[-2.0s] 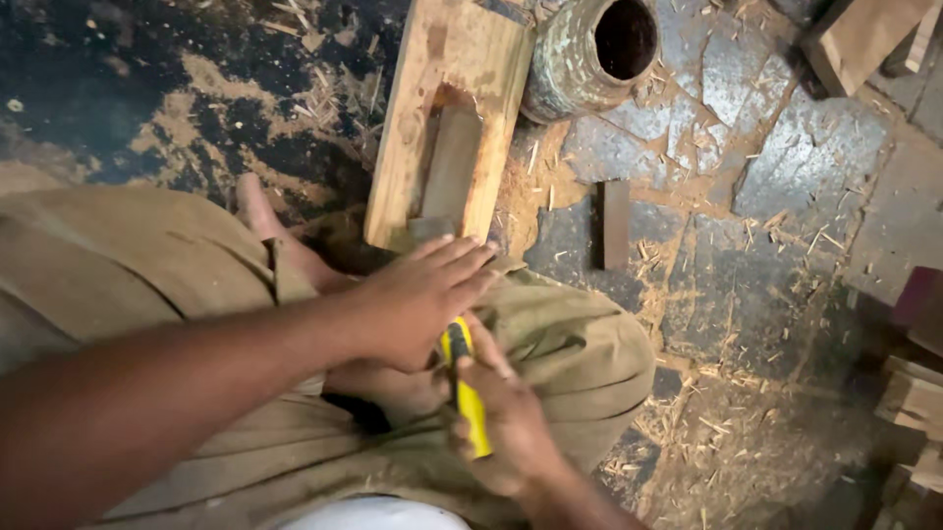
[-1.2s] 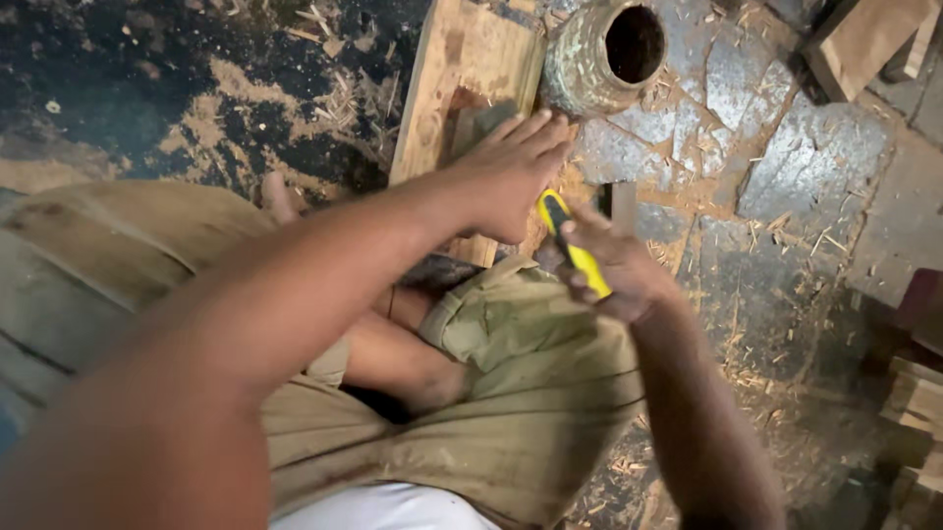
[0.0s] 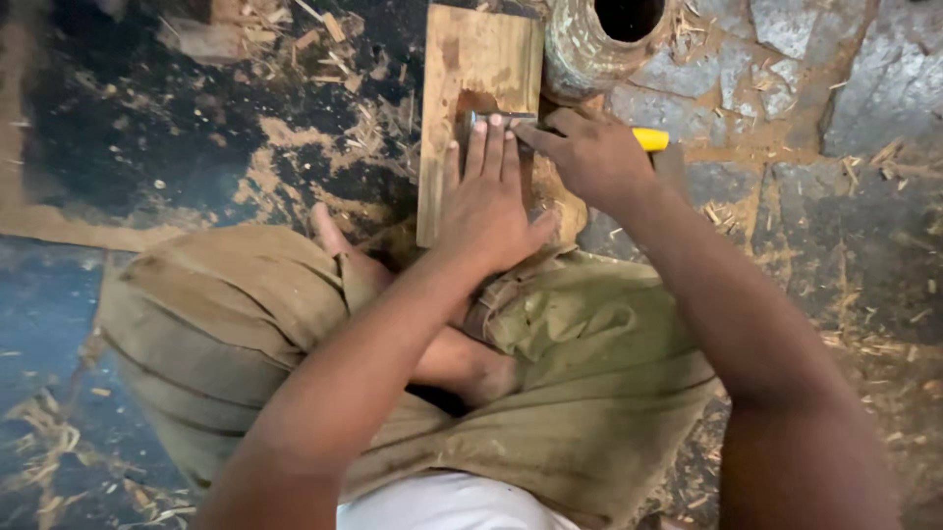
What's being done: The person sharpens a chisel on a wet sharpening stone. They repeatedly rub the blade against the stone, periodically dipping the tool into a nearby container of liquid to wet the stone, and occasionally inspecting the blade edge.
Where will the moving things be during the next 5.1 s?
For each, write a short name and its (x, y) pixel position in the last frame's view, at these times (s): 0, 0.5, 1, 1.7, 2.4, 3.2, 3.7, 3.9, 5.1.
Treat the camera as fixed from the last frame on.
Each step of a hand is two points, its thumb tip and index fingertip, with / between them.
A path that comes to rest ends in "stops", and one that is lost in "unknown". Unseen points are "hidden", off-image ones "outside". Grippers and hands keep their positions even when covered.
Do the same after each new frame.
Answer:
chisel with yellow and black handle: (569, 131) (568, 126) (563, 122) (565, 210) (569, 144) (573, 189) (582, 173) (581, 182) (568, 169)
left hand: (551, 220)/(501, 137) (554, 219)/(499, 139) (551, 223)/(494, 136) (561, 289)/(499, 199) (561, 220)/(501, 133) (561, 263)/(504, 175) (571, 243)/(515, 153) (568, 254)/(510, 165) (562, 262)/(501, 169)
right hand: (557, 153)/(522, 129) (554, 148)/(520, 123) (552, 150)/(514, 122) (558, 230)/(517, 206) (555, 172)/(524, 139) (554, 208)/(526, 171) (563, 185)/(531, 156) (566, 206)/(528, 174) (570, 202)/(529, 170)

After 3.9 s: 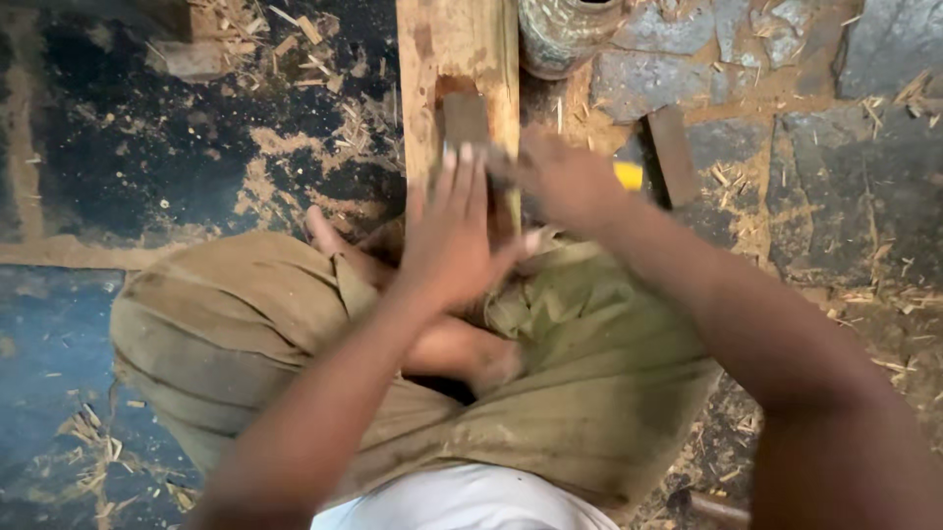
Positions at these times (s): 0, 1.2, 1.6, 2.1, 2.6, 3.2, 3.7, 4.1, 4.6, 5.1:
chisel with yellow and black handle: (545, 163) (532, 152) (541, 187) (553, 186) (591, 206) (602, 203) (618, 162) (593, 203) (586, 207) (583, 200)
left hand: (537, 234)/(475, 153) (533, 243)/(467, 159) (542, 270)/(475, 184) (555, 274)/(488, 191) (567, 247)/(551, 160) (569, 236)/(564, 169) (591, 215)/(573, 136) (577, 225)/(574, 166) (570, 215)/(576, 175) (577, 197)/(582, 159)
right hand: (535, 189)/(494, 160) (539, 184)/(495, 156) (548, 204)/(505, 190) (565, 213)/(524, 191) (590, 208)/(601, 217) (646, 230)/(630, 196) (647, 171)/(641, 157) (610, 240)/(605, 192) (590, 232)/(591, 191) (579, 219)/(584, 184)

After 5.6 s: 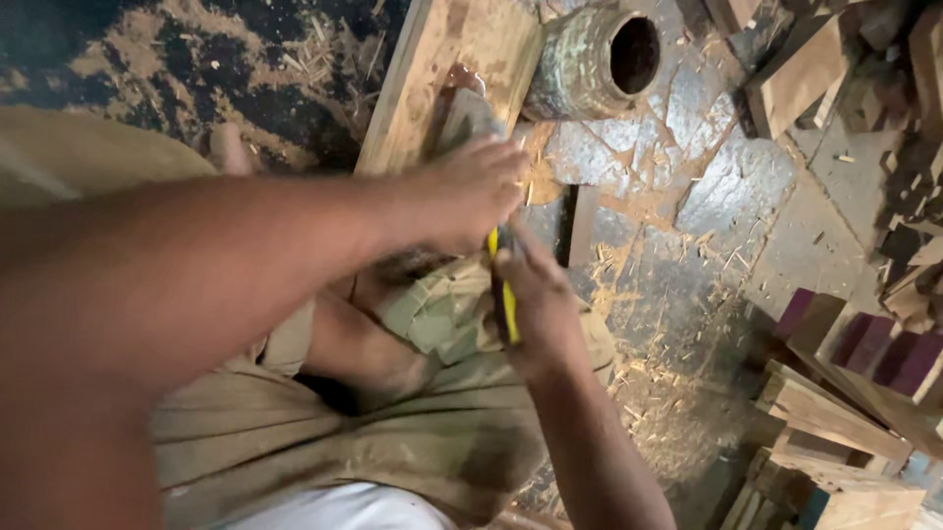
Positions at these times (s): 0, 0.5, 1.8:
left hand: (490, 240)/(507, 197) (477, 234)/(494, 198) (480, 230)/(484, 185)
right hand: (508, 270)/(506, 238) (491, 262)/(496, 226) (493, 254)/(495, 221)

